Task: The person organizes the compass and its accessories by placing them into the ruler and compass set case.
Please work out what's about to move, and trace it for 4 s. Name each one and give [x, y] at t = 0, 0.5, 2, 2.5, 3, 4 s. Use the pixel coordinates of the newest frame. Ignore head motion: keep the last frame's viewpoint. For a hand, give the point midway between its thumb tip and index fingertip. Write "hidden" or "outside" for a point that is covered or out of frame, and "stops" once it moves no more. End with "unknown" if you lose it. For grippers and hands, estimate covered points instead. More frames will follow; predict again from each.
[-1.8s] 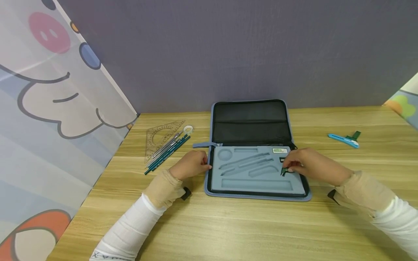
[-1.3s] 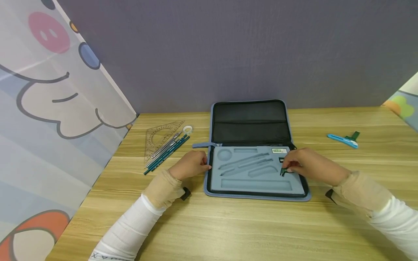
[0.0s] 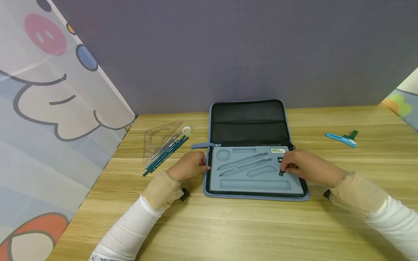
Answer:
blue utility knife: [342, 139] [342, 139] [340, 139] [338, 140] [337, 140] [300, 148]
right hand: [287, 175] [297, 170] [354, 140] unknown

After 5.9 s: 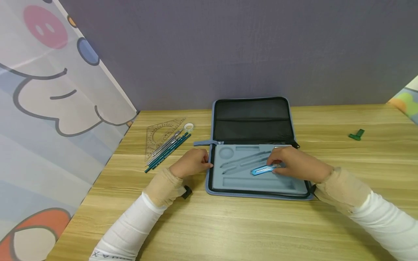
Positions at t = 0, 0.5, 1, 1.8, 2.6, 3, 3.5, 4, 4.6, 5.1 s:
small green lead case: [360, 133] [360, 133] [360, 133] [360, 133] [360, 133] [360, 133] [360, 134] [360, 134] [356, 135] [350, 131]
right hand: [273, 173] [271, 173] [271, 171] [271, 171] [279, 172] [312, 152] [359, 133] [370, 135] [370, 138] [359, 135]

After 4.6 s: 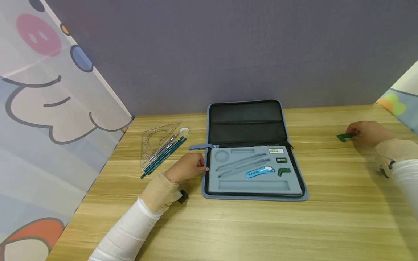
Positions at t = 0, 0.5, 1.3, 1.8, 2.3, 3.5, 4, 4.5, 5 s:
small green lead case: [346, 136] [340, 131] [290, 137] [259, 147] [242, 150] [236, 151] stops
right hand: [359, 138] [349, 135] [296, 139] [264, 149] [245, 153] [239, 153] [240, 152] [246, 151] [286, 145]

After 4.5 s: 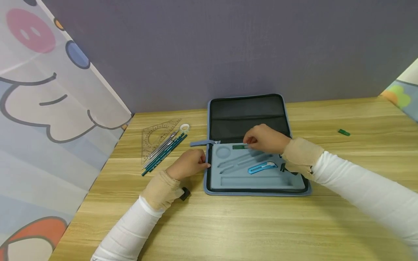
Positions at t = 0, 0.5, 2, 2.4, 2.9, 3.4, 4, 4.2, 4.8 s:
small green lead case: [344, 132] [344, 132] hidden [339, 132] [337, 132] [322, 127] [286, 134] [275, 136] [252, 145]
right hand: [248, 146] [289, 140] unknown

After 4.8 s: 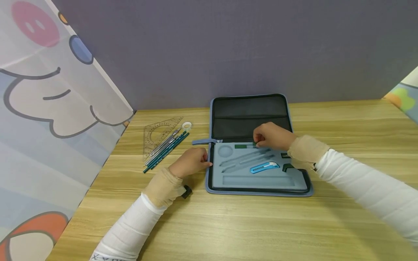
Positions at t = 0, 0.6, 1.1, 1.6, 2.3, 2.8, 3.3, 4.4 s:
right hand: [259, 147] [255, 150] [255, 148] [254, 148] [253, 148] [257, 145] [295, 139] [305, 155]

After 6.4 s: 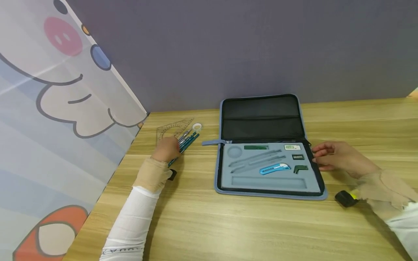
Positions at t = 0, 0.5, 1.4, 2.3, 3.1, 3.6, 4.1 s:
teal pencil: [183, 149] [184, 149] [205, 145] [266, 176] [273, 184] stops
left hand: [174, 155] [177, 155] [197, 151] [249, 179] [262, 185] stops

